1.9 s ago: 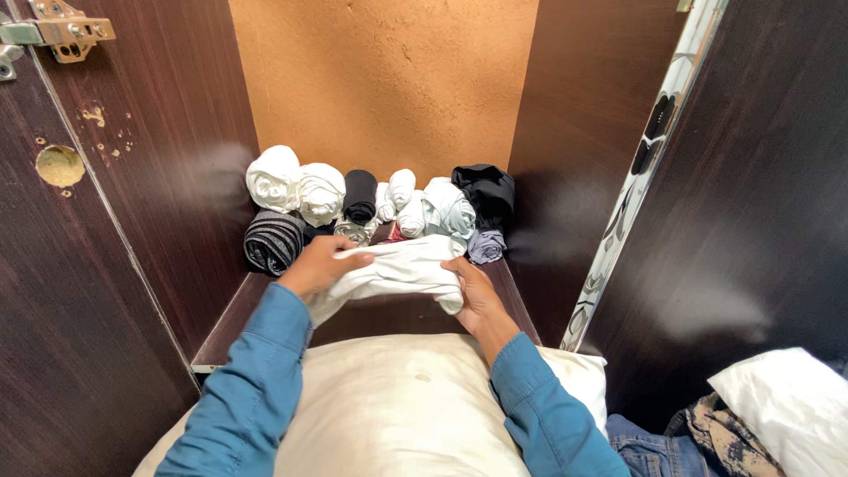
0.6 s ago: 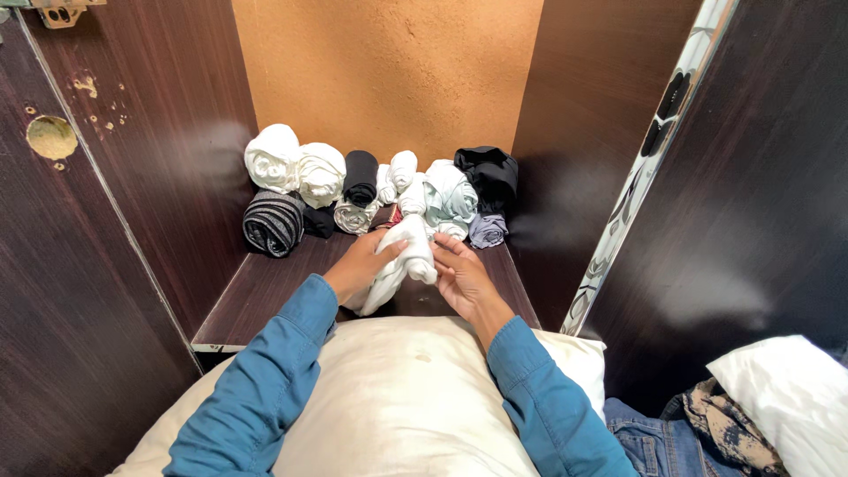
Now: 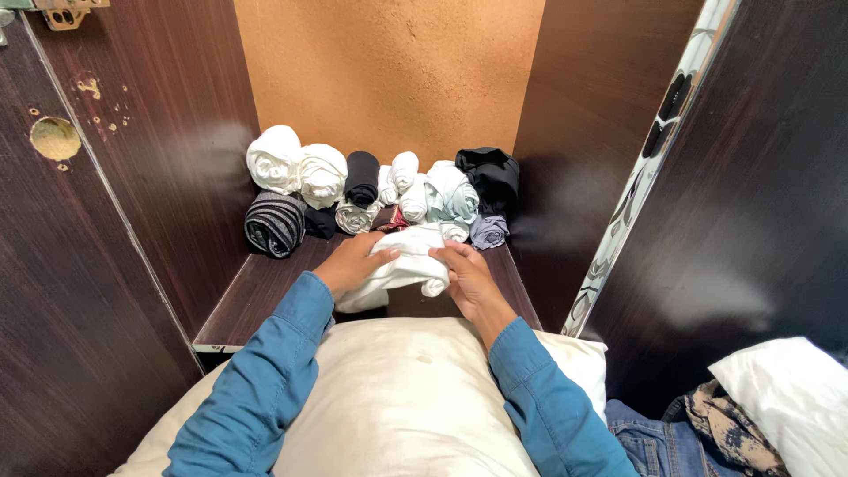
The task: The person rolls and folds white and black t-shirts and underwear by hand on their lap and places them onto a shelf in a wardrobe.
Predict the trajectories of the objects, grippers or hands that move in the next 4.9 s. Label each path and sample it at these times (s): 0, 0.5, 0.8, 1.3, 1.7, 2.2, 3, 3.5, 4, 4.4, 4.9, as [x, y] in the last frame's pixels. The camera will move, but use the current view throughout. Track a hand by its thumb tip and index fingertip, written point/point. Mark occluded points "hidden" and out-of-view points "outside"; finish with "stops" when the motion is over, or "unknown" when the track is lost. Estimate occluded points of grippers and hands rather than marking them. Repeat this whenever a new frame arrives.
left hand: [398, 253]/[395, 246] [420, 269]/[409, 230] [409, 252]/[411, 234] [395, 251]/[392, 235] [392, 258]/[389, 244] [398, 254]/[403, 247] [384, 254]/[384, 243] [423, 280]/[417, 244] [420, 281]/[414, 247] [408, 263]/[410, 262] [388, 253]/[395, 259]
right hand: [434, 249]/[439, 243] [434, 246]/[437, 238] [440, 245]/[435, 235] [434, 245]/[436, 238] [427, 259]/[435, 248] [430, 257]/[429, 252] [432, 256]/[428, 238] [429, 256]/[431, 244] [428, 267]/[428, 245] [425, 273]/[426, 247] [433, 276]/[426, 254]

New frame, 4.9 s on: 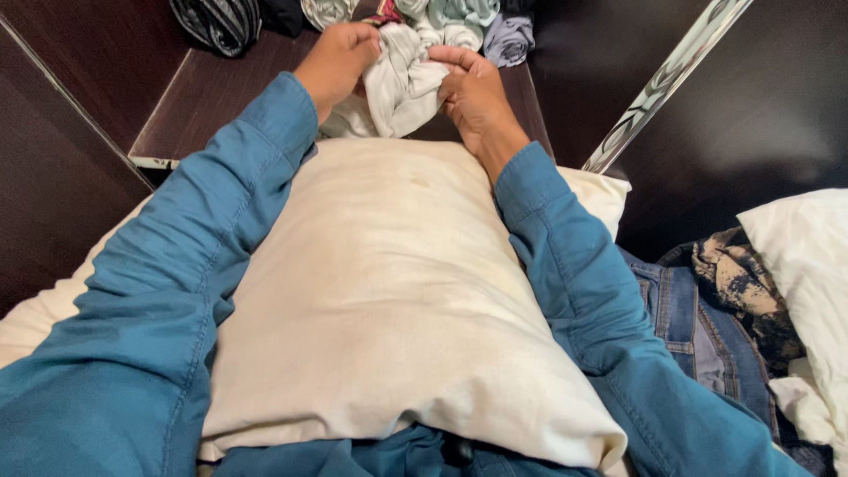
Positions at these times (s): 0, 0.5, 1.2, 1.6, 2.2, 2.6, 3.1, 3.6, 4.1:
white sleeveless undershirt: [401, 82] [386, 96] [367, 68] outside outside outside outside outside outside
left hand: [380, 47]/[388, 57] [346, 37]/[354, 43] [317, 10]/outside outside outside outside unknown
right hand: [438, 86]/[431, 53] [449, 71]/[435, 56] [421, 81]/[431, 47] outside outside outside outside unknown

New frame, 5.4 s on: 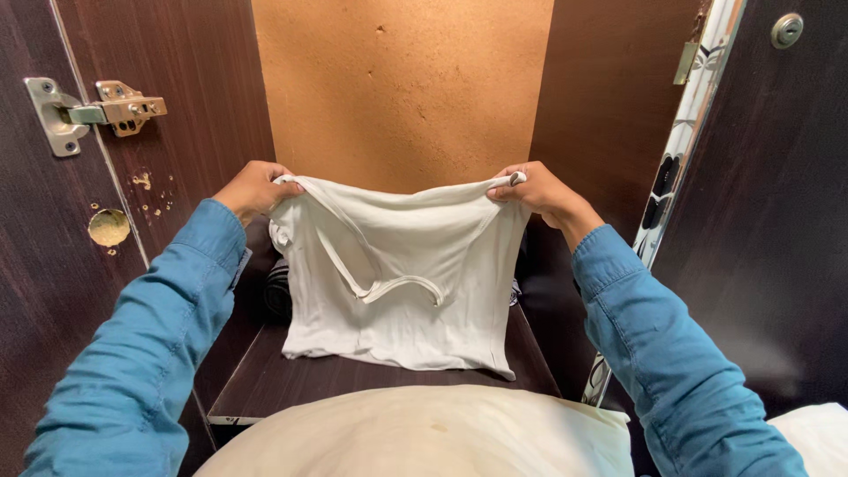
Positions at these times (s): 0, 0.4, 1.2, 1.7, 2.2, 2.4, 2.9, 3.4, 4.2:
white sleeveless undershirt: [398, 272] [395, 305] [398, 314] [398, 335] [408, 343] [404, 338] [404, 336] [403, 341] [615, 338]
left hand: [301, 189]/[299, 190] [297, 232]/[302, 234] [310, 276]/[311, 269] [312, 312]/[310, 310] [348, 326]/[350, 319] [356, 337]/[355, 323] [370, 323]/[345, 319] [375, 325]/[362, 318] [613, 301]/[616, 284]
right hand: [490, 195]/[490, 193] [478, 241]/[472, 237] [479, 281]/[478, 271] [487, 317]/[482, 310] [461, 339]/[464, 323] [443, 337]/[459, 331] [443, 334]/[461, 330] [441, 329]/[454, 316] [685, 332]/[658, 296]

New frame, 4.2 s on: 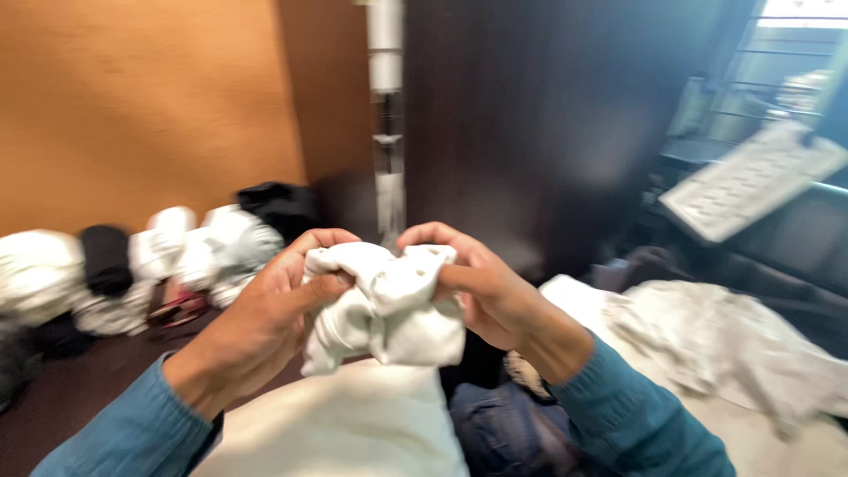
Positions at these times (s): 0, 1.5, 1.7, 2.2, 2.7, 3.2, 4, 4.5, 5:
white sleeveless undershirt: [384, 302] [699, 325] [699, 325] [699, 325] hidden hidden hidden hidden hidden
white sleeveless undershirt with printed label: [170, 232] [170, 232] [170, 232] [170, 232] [170, 232] [170, 232] [167, 234] [151, 261] [169, 313]
left hand: [346, 274]/[358, 250] [680, 316]/[677, 281] [604, 361]/[608, 341] [279, 382]/[292, 359] [140, 317]/[144, 306] [101, 227]/[106, 221] [130, 219]/[136, 215] [132, 252]/[117, 234] [142, 305]/[156, 319]
right hand: [428, 279]/[403, 248] [803, 321]/[842, 320] [722, 298]/[758, 276] [390, 355]/[400, 315] [172, 328]/[184, 316] [177, 240]/[180, 233] [190, 224]/[194, 215] [185, 244]/[187, 236] [212, 289]/[195, 288]

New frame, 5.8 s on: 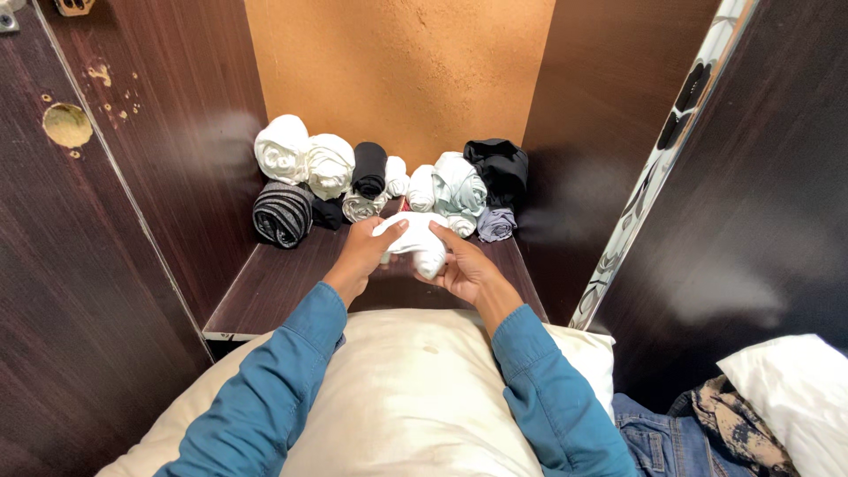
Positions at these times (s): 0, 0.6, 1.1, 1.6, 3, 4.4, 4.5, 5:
left hand: [405, 225]/[401, 235] [388, 228]/[375, 218] [388, 227]/[389, 224] [400, 224]/[398, 217] [376, 237]/[366, 230] [380, 234]/[381, 228] [397, 235]/[398, 227] [403, 232]/[408, 236]
right hand: [438, 225]/[422, 233] [439, 230]/[427, 232] [441, 230]/[435, 228] [430, 233]/[426, 228] [433, 231]/[439, 228] [435, 236]/[431, 232] stops

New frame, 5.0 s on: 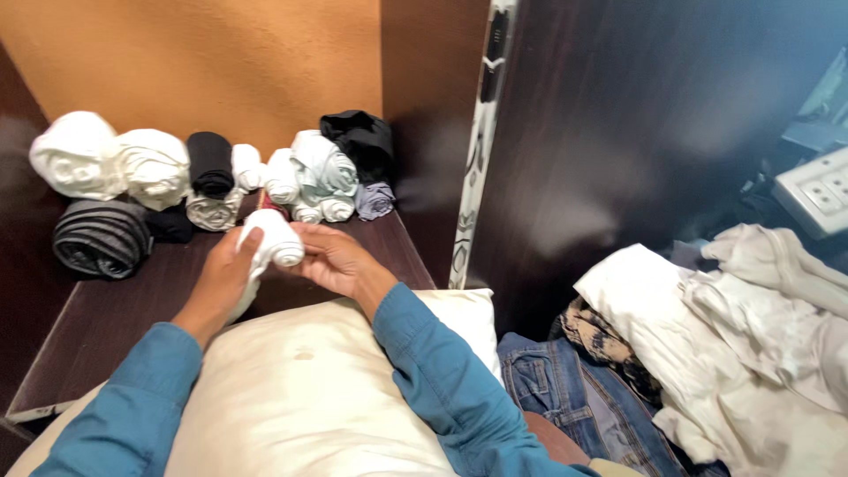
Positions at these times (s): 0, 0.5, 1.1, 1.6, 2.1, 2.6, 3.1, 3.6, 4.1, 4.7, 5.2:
white sleeveless undershirt with printed label: [270, 244] [274, 260] [289, 263] [279, 264] [271, 244] [246, 297] [260, 280] [274, 286] [262, 254] [214, 147] [204, 136]
left hand: [259, 234]/[271, 236] [263, 243]/[248, 222] [286, 252]/[284, 231] [257, 228]/[277, 238] [246, 219]/[273, 232] [230, 211]/[234, 228] [229, 231]/[238, 228] [261, 278]/[260, 258] [159, 218]/[174, 209] outside outside
right hand: [303, 231]/[292, 225] [297, 240]/[295, 239] [310, 233]/[311, 222] [291, 231]/[294, 228] [289, 232]/[295, 215] [316, 209]/[309, 214] [294, 262]/[293, 256] [296, 248]/[294, 240] [341, 217]/[334, 208] [306, 37]/[313, 21] outside

